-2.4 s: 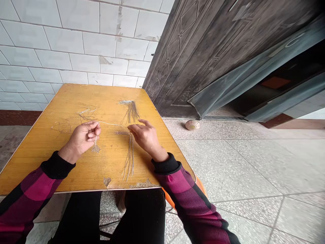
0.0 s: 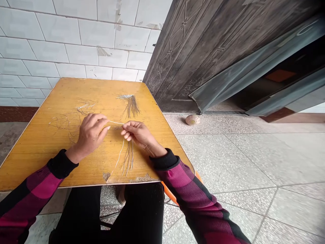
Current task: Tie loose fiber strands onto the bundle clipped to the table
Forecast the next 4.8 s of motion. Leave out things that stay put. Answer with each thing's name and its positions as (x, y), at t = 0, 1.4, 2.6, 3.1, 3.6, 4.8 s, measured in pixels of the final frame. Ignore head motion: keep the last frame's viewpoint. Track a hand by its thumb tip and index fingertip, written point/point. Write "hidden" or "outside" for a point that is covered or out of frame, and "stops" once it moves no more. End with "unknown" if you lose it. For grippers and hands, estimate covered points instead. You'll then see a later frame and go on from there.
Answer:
thin pale fiber strand: (123, 139) (129, 145) hidden hidden hidden hidden
left hand: (110, 130)/(112, 127) (126, 171)/(118, 178) (48, 119)/(48, 117) (52, 123)/(50, 120) (59, 114)/(62, 113) (76, 114)/(79, 117)
right hand: (121, 126)/(123, 129) (128, 129)/(131, 133) (131, 123)/(130, 126) (130, 124)/(129, 126) stops

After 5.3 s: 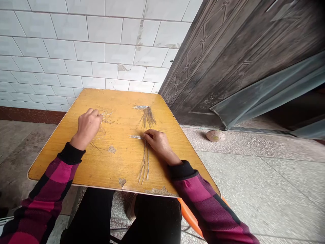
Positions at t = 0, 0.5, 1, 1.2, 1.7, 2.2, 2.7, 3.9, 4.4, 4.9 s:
thin pale fiber strand: hidden (94, 117) (96, 117) (102, 120) (97, 126) (123, 132) (131, 129) (132, 140) (132, 135) (133, 131)
left hand: (97, 118)/(99, 123) (86, 114)/(88, 121) (91, 110)/(92, 113) (94, 114)/(94, 115) (94, 119)/(91, 121) (125, 131)/(123, 132) (130, 136)/(128, 138) (131, 137)/(130, 146) (128, 136)/(126, 143) (123, 133)/(122, 140)
right hand: (145, 134)/(144, 137) (145, 134)/(144, 137) (145, 134)/(144, 137) (145, 134)/(144, 137) (144, 134)/(143, 137) (139, 138)/(135, 133) (148, 131)/(145, 128) (134, 141)/(130, 138) (140, 138)/(133, 139) (149, 132)/(142, 133)

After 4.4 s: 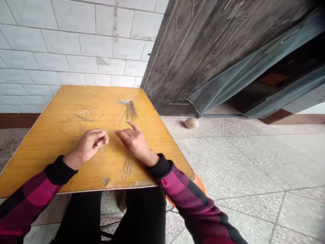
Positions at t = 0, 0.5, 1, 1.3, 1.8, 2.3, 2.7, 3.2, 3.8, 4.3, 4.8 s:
thin pale fiber strand: (112, 131) (113, 128) (105, 122) (105, 131) (118, 149) (123, 158) (122, 154) (120, 152) (126, 144) hidden hidden
left hand: (107, 133)/(106, 141) (102, 131)/(101, 139) (87, 116)/(85, 124) (90, 123)/(85, 130) (110, 139)/(106, 146) (111, 139)/(106, 146) (102, 124)/(103, 134) (110, 137)/(109, 142) (104, 134)/(104, 135) (80, 118)/(82, 119) unknown
right hand: (122, 134)/(115, 135) (130, 127)/(124, 128) (129, 130)/(126, 131) (133, 122)/(131, 124) (115, 141)/(116, 144) (113, 143)/(113, 145) (116, 141)/(117, 142) (121, 141)/(122, 145) (128, 134)/(131, 139) (128, 131)/(132, 137) (130, 128)/(133, 133)

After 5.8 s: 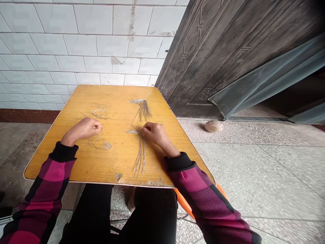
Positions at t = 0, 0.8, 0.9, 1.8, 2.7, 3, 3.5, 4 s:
thin pale fiber strand: (100, 131) (122, 129) (121, 129) (125, 133) (129, 129) (129, 129) (130, 126) (135, 140)
left hand: (98, 130)/(98, 134) (115, 125)/(115, 129) (112, 121)/(112, 126) (125, 131)/(124, 138) (121, 131)/(119, 136) (122, 132)/(120, 137) (118, 128)/(116, 132) (122, 134)/(118, 138)
right hand: (143, 128)/(145, 132) (136, 131)/(136, 134) (135, 133)/(135, 137) (127, 141)/(125, 133) (141, 128)/(135, 130) (142, 127)/(137, 128) (147, 123)/(142, 124) (144, 125)/(140, 125)

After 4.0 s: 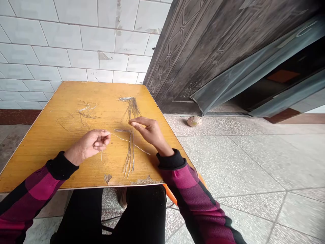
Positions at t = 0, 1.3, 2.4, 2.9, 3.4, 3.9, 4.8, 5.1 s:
thin pale fiber strand: (123, 140) (116, 144) (117, 147) (121, 152) (128, 150) (130, 147) (130, 143) hidden
left hand: (110, 134)/(106, 139) (103, 132)/(100, 135) (106, 135)/(103, 138) (114, 141)/(110, 147) (110, 135)/(106, 141) (108, 131)/(102, 137) (106, 128)/(101, 136) (90, 122)/(88, 126)
right hand: (132, 124)/(128, 124) (124, 151)/(116, 148) (126, 151)/(119, 144) (115, 143)/(115, 139) (121, 133)/(123, 134) (123, 133)/(125, 134) (130, 130)/(131, 133) (131, 128)/(132, 131)

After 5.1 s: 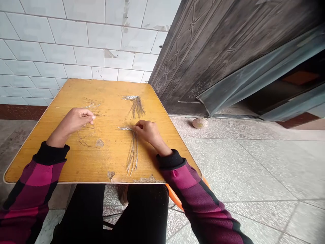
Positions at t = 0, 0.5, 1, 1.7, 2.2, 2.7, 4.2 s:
thin pale fiber strand: (80, 140) (80, 140) (77, 132) (124, 133) (123, 129) (119, 135) (116, 125)
left hand: (95, 119)/(93, 123) (88, 128)/(94, 130) (87, 120)/(90, 122) (107, 123)/(105, 123) (111, 127)/(109, 127) (110, 128)/(107, 129) (103, 124)/(100, 124)
right hand: (135, 127)/(135, 129) (136, 126)/(135, 129) (135, 126)/(134, 129) (127, 132)/(123, 128) (130, 127)/(128, 127) (132, 123)/(131, 119) (133, 131)/(126, 128)

